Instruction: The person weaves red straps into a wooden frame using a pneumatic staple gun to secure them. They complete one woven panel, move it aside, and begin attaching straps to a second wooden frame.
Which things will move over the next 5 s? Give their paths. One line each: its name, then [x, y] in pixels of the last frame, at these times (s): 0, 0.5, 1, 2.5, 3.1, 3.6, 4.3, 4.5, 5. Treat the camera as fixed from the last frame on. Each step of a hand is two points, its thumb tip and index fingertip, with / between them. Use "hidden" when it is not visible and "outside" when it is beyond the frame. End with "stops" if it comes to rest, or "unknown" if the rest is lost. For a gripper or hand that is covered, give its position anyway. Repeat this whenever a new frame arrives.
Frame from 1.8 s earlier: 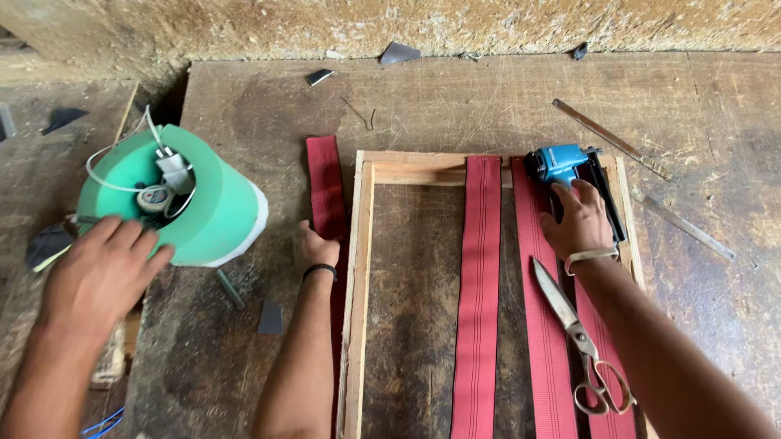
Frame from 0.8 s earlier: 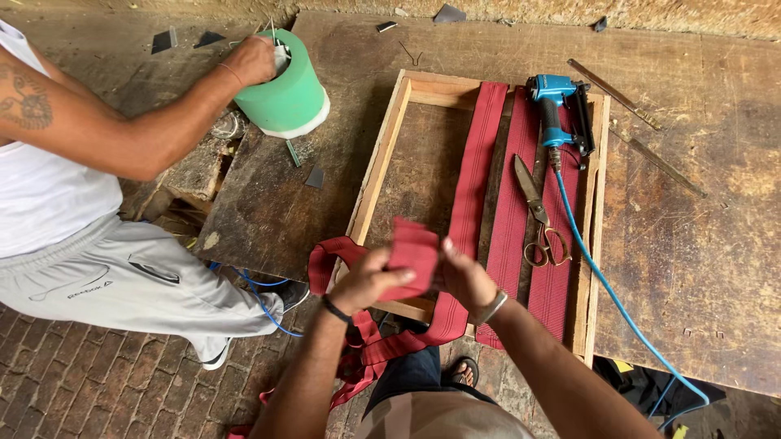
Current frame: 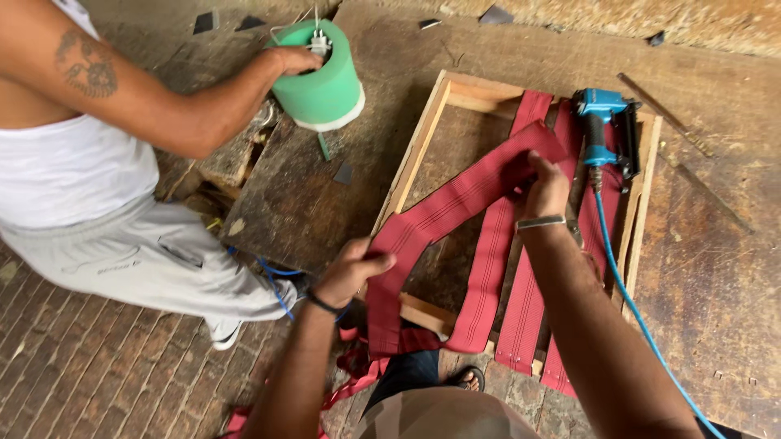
blue pneumatic staple gun: [603, 132] [603, 132] [603, 132] [614, 101] [542, 63] [527, 61] [513, 53] [528, 59] [623, 132]
red webbing strap: [439, 213] [457, 175] [459, 176] [470, 168] [472, 163] [471, 156] [481, 174] [480, 171] [468, 186]
red webbing strap: [498, 232] [498, 232] [498, 232] [498, 232] [498, 232] [498, 232] [498, 232] [498, 232] [527, 205]
left hand: [395, 258]/[400, 257] [470, 103]/[463, 107] [496, 90]/[489, 86] [501, 61]/[504, 62] [504, 61]/[504, 62] [501, 62]/[503, 58] [496, 118]/[485, 117] [491, 131]/[483, 127] [522, 174]/[509, 167]
right hand: [534, 150]/[532, 152] [523, 73]/[523, 78] [516, 88]/[524, 85] [586, 111]/[631, 90] [530, 66]/[534, 70] [515, 68]/[518, 74] [505, 69]/[507, 72] [520, 70]/[524, 79] [602, 159]/[628, 135]

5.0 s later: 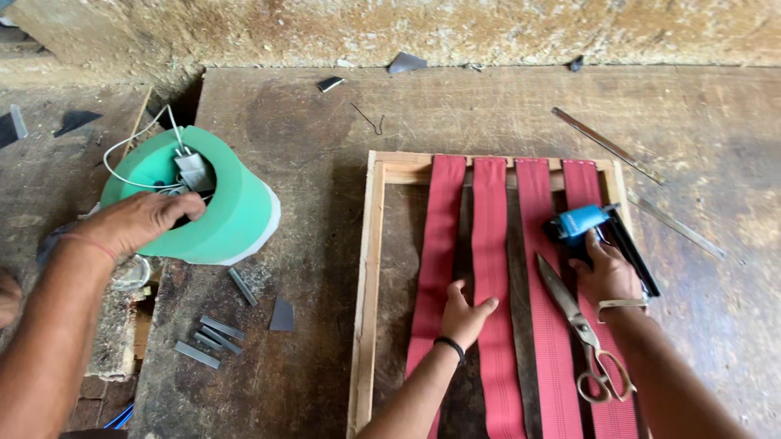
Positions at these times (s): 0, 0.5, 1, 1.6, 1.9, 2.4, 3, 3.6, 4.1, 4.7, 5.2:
blue pneumatic staple gun: [594, 241] [648, 305] [648, 305] [648, 305] [648, 305] [648, 305] [629, 285] outside outside outside outside
red webbing strap: [494, 299] [519, 352] [516, 349] [513, 345] [510, 334] [488, 289] [476, 311] [491, 302] [521, 340] stops
left hand: [492, 299]/[471, 284] [549, 397]/[565, 396] [539, 410]/[560, 436] outside outside outside outside outside outside outside outside
right hand: [572, 261]/[590, 229] outside outside outside outside outside [588, 301]/[607, 273] outside outside outside outside

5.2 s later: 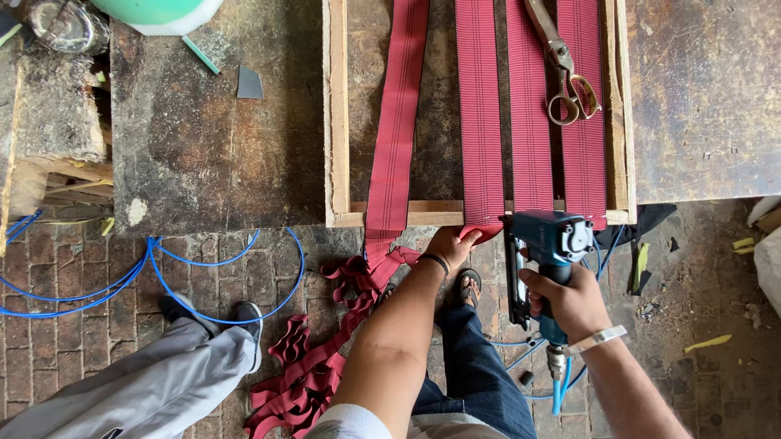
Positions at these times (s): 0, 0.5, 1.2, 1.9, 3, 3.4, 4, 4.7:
blue pneumatic staple gun: [547, 262] [548, 265] [449, 177] [315, 43] [587, 240] [634, 297] [564, 253] [517, 220]
red webbing strap: [478, 100] [438, 64] [436, 29] stops
strip of staples: [201, 55] [201, 55] [201, 55] [143, 49] [511, 222] hidden hidden hidden
left hand: [481, 231]/[477, 236] [449, 215]/[451, 220] [401, 205]/[375, 163] [176, 64]/[154, 66] [498, 214]/[508, 204] [524, 272]/[540, 264] [468, 231]/[497, 246] [424, 216]/[407, 209]
right hand: [524, 278]/[531, 283] [524, 274]/[528, 278] [433, 185]/[406, 163] [337, 73]/[318, 60] [584, 251]/[555, 208] [616, 304]/[590, 264] [563, 256]/[540, 218] [489, 236]/[493, 237]

